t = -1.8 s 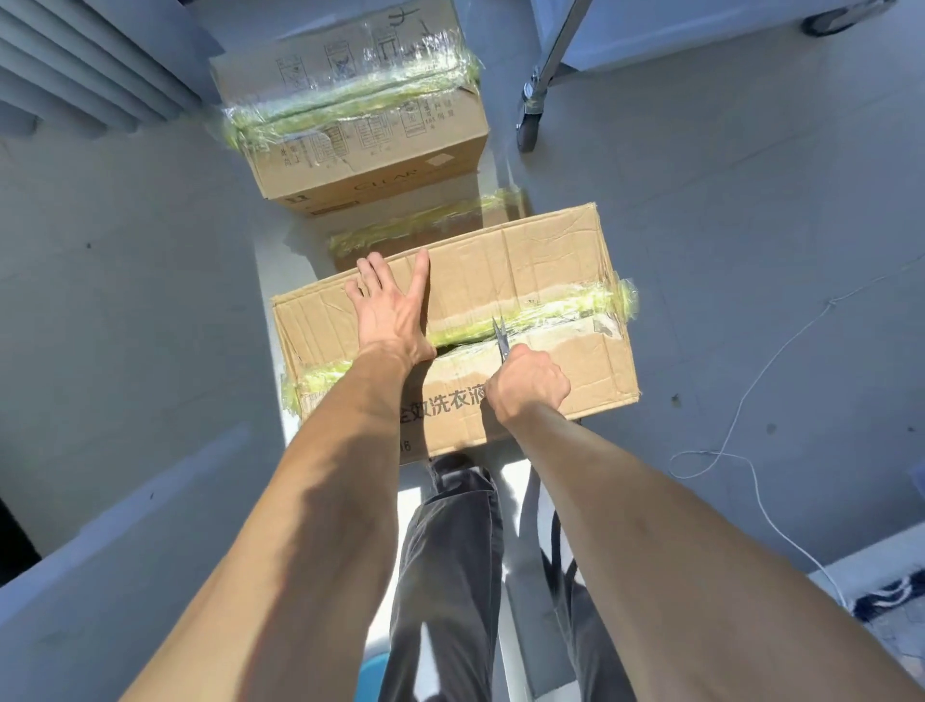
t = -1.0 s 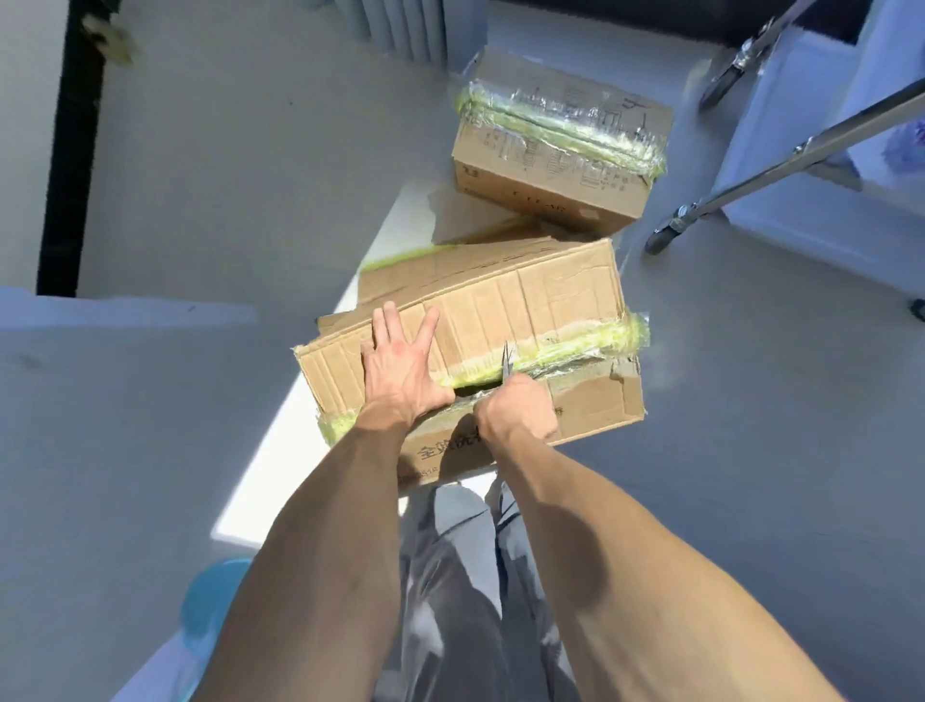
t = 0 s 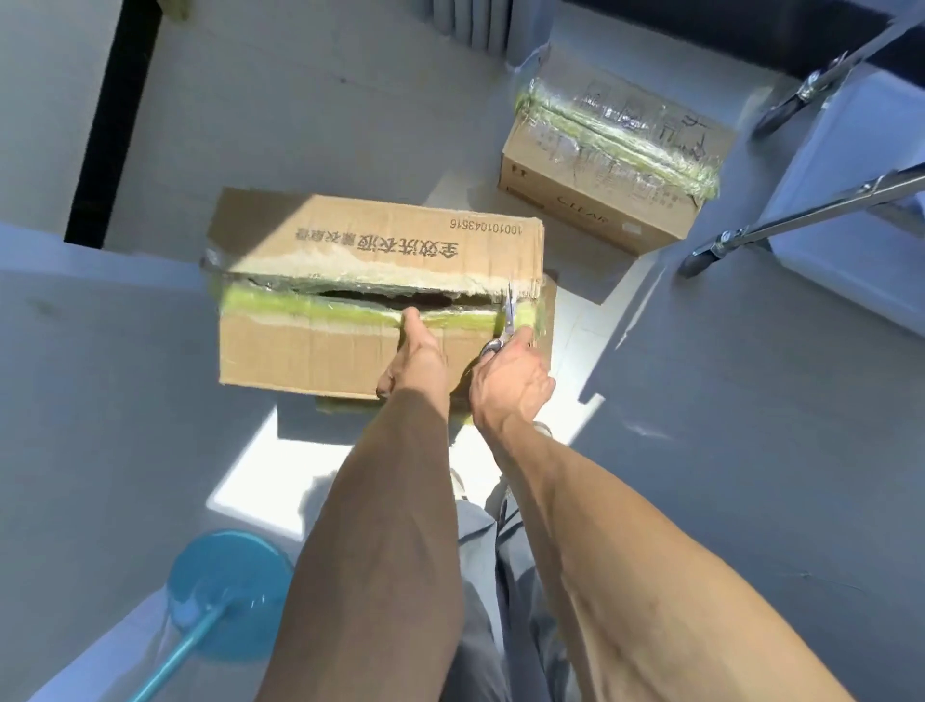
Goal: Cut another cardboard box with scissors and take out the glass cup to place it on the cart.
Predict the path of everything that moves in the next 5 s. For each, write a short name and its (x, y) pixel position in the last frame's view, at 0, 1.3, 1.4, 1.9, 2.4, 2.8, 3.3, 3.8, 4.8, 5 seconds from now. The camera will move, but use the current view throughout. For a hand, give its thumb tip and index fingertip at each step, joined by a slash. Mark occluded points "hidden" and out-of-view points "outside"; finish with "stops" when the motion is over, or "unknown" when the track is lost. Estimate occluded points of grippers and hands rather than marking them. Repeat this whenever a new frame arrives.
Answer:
large cardboard detergent box: (379, 297) (448, 282) (445, 269) (455, 299) (455, 299) (448, 307) (438, 301) (426, 280) (427, 315) (428, 323)
black-handled scissors: (506, 321) (614, 314) (613, 314) (617, 307) (616, 305) (638, 285) (551, 278) (449, 353) (419, 298) (413, 305)
left hand: (398, 306)/(408, 348) (540, 305)/(517, 274) (537, 297)/(510, 256) (536, 282)/(513, 297) (534, 287)/(520, 302) (522, 301)/(522, 314) (456, 317)/(455, 308) (368, 325)/(366, 297) (374, 370)/(377, 354) (363, 368)/(365, 360)
right hand: (499, 351)/(514, 343) (611, 346)/(615, 335) (616, 347)/(617, 336) (641, 335)/(630, 313) (640, 338)/(624, 322) (642, 317)/(643, 302) (554, 305)/(562, 287) (445, 378)/(457, 374) (434, 329)/(428, 317) (432, 335)/(424, 322)

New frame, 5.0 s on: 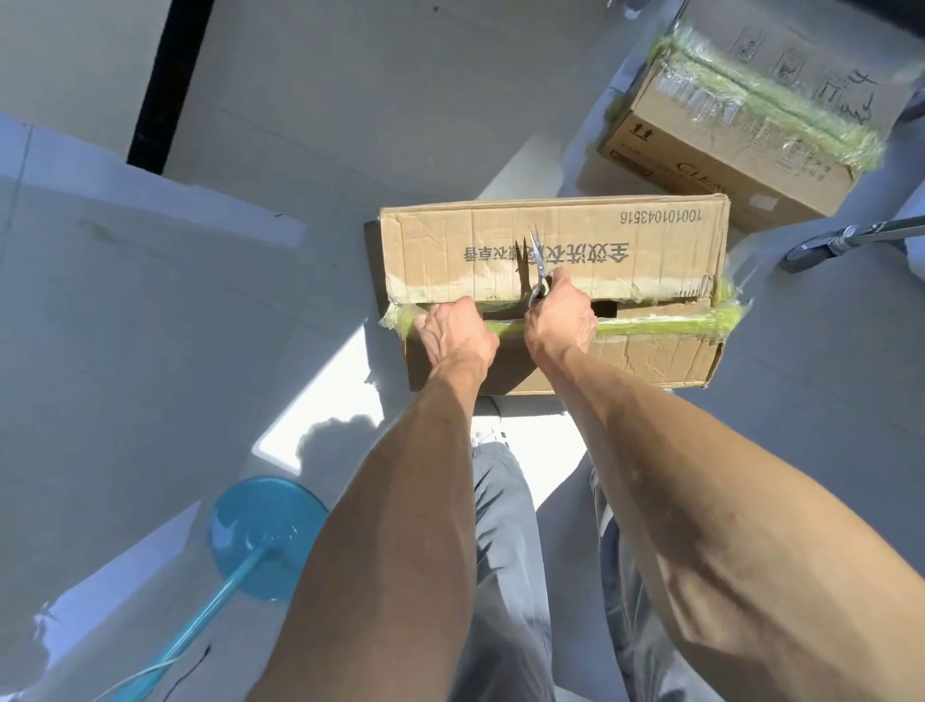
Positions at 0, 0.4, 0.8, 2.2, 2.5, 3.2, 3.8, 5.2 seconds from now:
large cardboard detergent box: (555, 294) (564, 313) (582, 303) (519, 338) (578, 317) (680, 340) (670, 327) (657, 333)
black-handled scissors: (539, 272) (541, 300) (574, 309) (654, 325) (727, 349) (804, 318) (786, 280) (777, 290)
left hand: (475, 335)/(476, 327) (474, 322)/(457, 376) (468, 357)/(437, 355) (476, 252)/(430, 168) (597, 290)/(606, 195) (691, 315)/(700, 273) (691, 299)/(693, 256) (684, 296)/(687, 249)
right hand: (556, 308)/(549, 293) (547, 331)/(554, 319) (581, 345)/(584, 329) (630, 347)/(653, 350) (701, 371)/(714, 366) (824, 365)/(816, 325) (798, 336)/(793, 291) (798, 324)/(777, 294)

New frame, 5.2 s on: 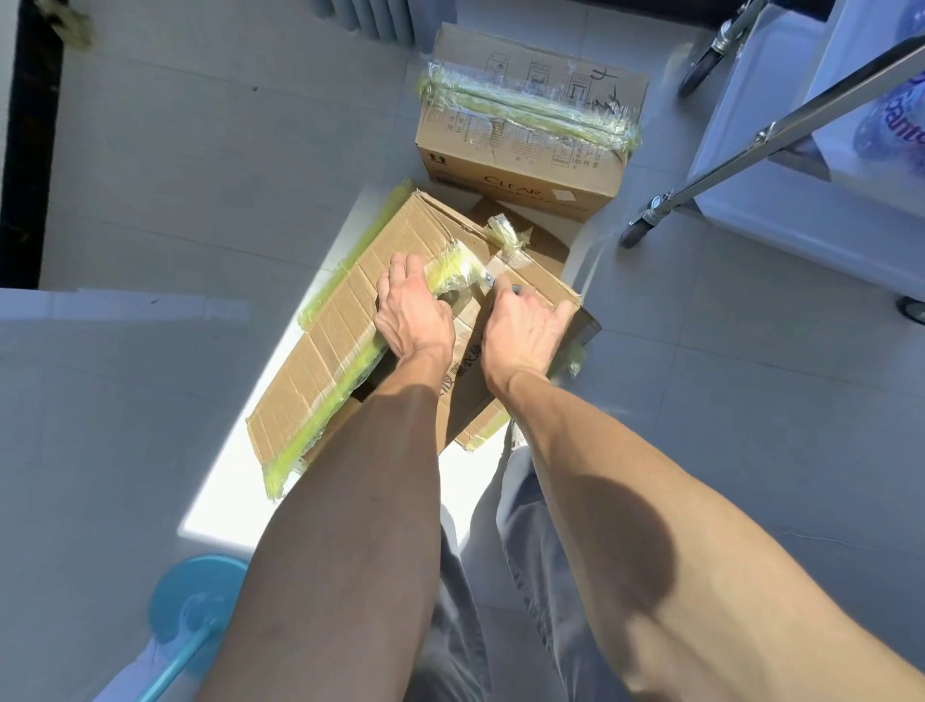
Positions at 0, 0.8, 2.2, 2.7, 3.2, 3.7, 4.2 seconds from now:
large cardboard detergent box: (408, 344) (395, 331) (478, 248) (436, 278) (432, 288) (482, 270) (481, 257)
black-handled scissors: (499, 282) (494, 276) (546, 204) (508, 216) (489, 179) (548, 155) (580, 158)
left hand: (427, 305)/(417, 264) (363, 279)/(367, 239) (448, 156)/(446, 170) (489, 224)/(475, 202) (469, 201)/(476, 220) (451, 149)/(448, 143) (515, 152)/(512, 135)
right hand: (520, 309)/(505, 285) (504, 299)/(506, 302) (572, 205)/(552, 194) (507, 218)/(523, 212) (467, 189)/(488, 192) (556, 168)/(560, 159) (589, 166)/(590, 166)

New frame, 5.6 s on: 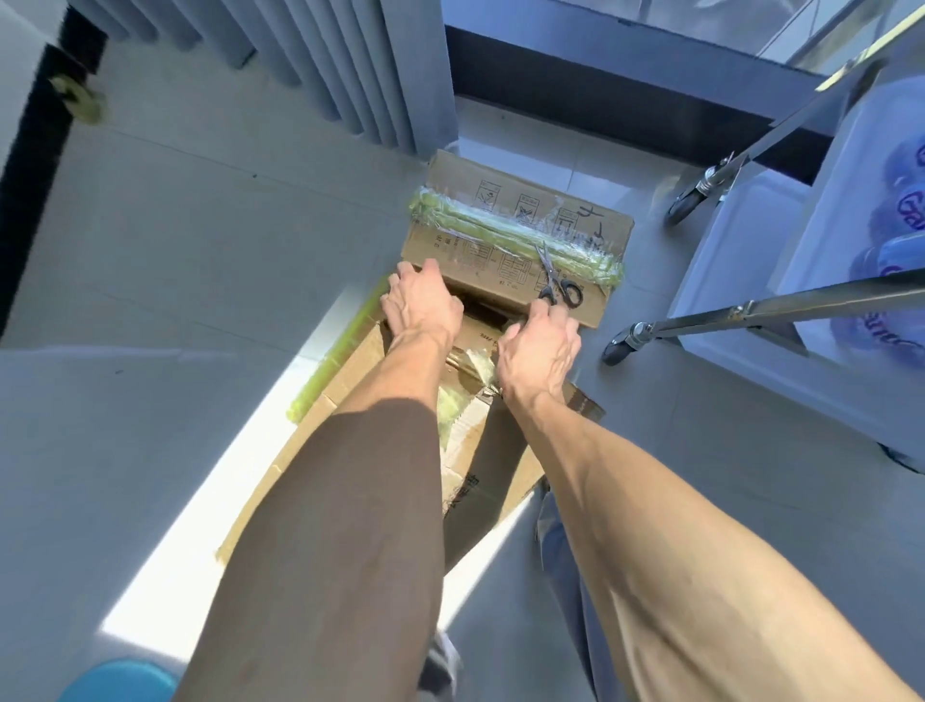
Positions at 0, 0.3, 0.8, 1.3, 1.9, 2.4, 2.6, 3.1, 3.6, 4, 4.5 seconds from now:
large cardboard detergent box: (434, 420) (367, 493) (374, 499) (376, 503) (369, 526) (385, 510) (389, 507) (385, 512) (394, 498) (383, 510) (382, 511)
left hand: (434, 296)/(429, 279) (362, 387)/(360, 360) (335, 533)/(320, 490) (328, 523)/(303, 458) (204, 499)/(179, 443) (294, 546)/(300, 524) (327, 551)/(349, 524) (307, 616)/(299, 626) (339, 616)/(349, 595) (396, 651)/(398, 616) (387, 644)/(388, 623)
right hand: (526, 322)/(531, 315) (470, 407)/(482, 391) (368, 538)/(378, 505) (360, 516)/(378, 515) (426, 621)/(448, 584) (398, 588)/(418, 568) (399, 590)/(410, 569) (398, 606)/(414, 569) (426, 524)/(436, 483) (399, 532)/(424, 471) (454, 509)/(473, 501)

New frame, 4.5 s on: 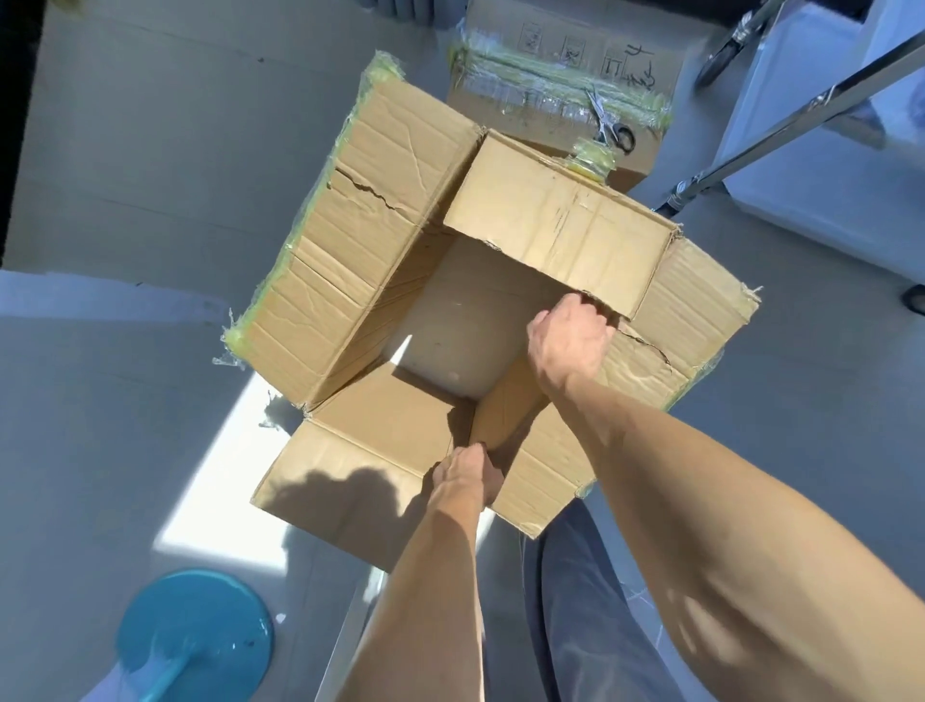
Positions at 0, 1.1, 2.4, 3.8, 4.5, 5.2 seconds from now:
large cardboard detergent box: (484, 316) (385, 280) (245, 326) (272, 228) stops
black-handled scissors: (607, 123) (607, 123) (607, 123) (607, 123) (604, 119) (587, 142)
left hand: (484, 468)/(477, 457) (197, 334)/(137, 272) (289, 392)/(293, 374) (488, 163)/(481, 146) (536, 103)/(533, 106) (572, 126)/(573, 135)
right hand: (551, 317)/(566, 312) (287, 346)/(307, 336) (319, 326)/(326, 312) (572, 143)/(592, 138) (609, 125)/(612, 118) (615, 138)/(616, 138)

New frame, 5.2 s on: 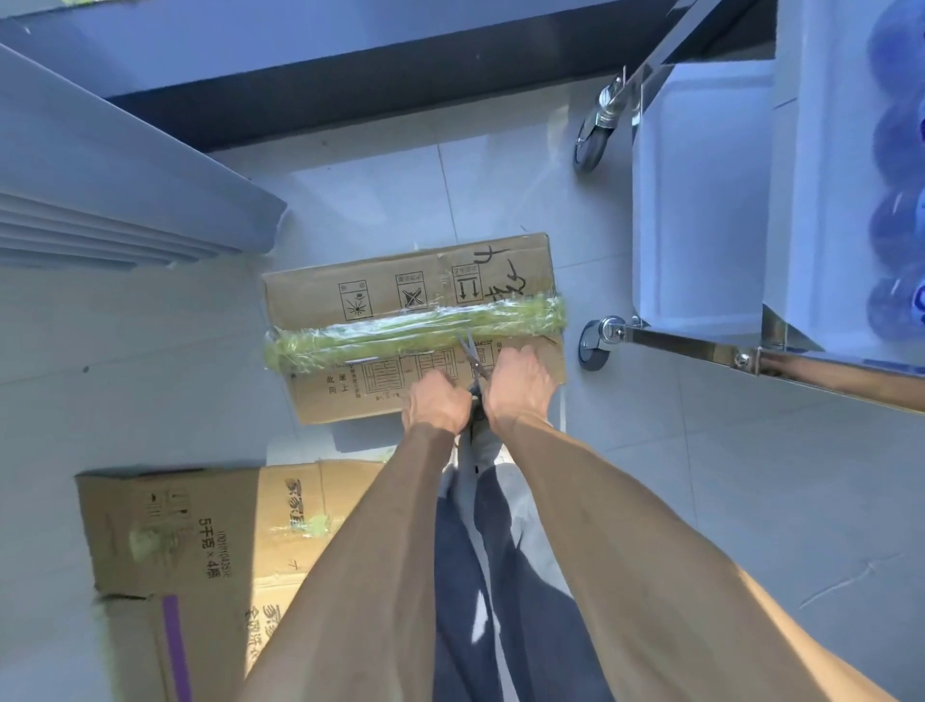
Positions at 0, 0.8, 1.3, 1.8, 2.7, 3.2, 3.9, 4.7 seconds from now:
black-handled scissors: (477, 369) (459, 373) (403, 368) (339, 387) (274, 373) (274, 371) (297, 370) (327, 382)
left hand: (449, 394)/(456, 389) (421, 399)/(432, 392) (353, 408)/(362, 385) (272, 407)/(282, 389) (297, 380)/(299, 385) (311, 381)/(301, 383) (323, 409)/(303, 379) (312, 408)/(286, 363)
right hand: (506, 374)/(507, 365) (459, 357)/(463, 363) (396, 385)/(409, 377) (378, 388)/(371, 373) (300, 375)/(309, 379) (288, 354)/(301, 361) (329, 359)/(333, 366) (366, 363)/(355, 380)

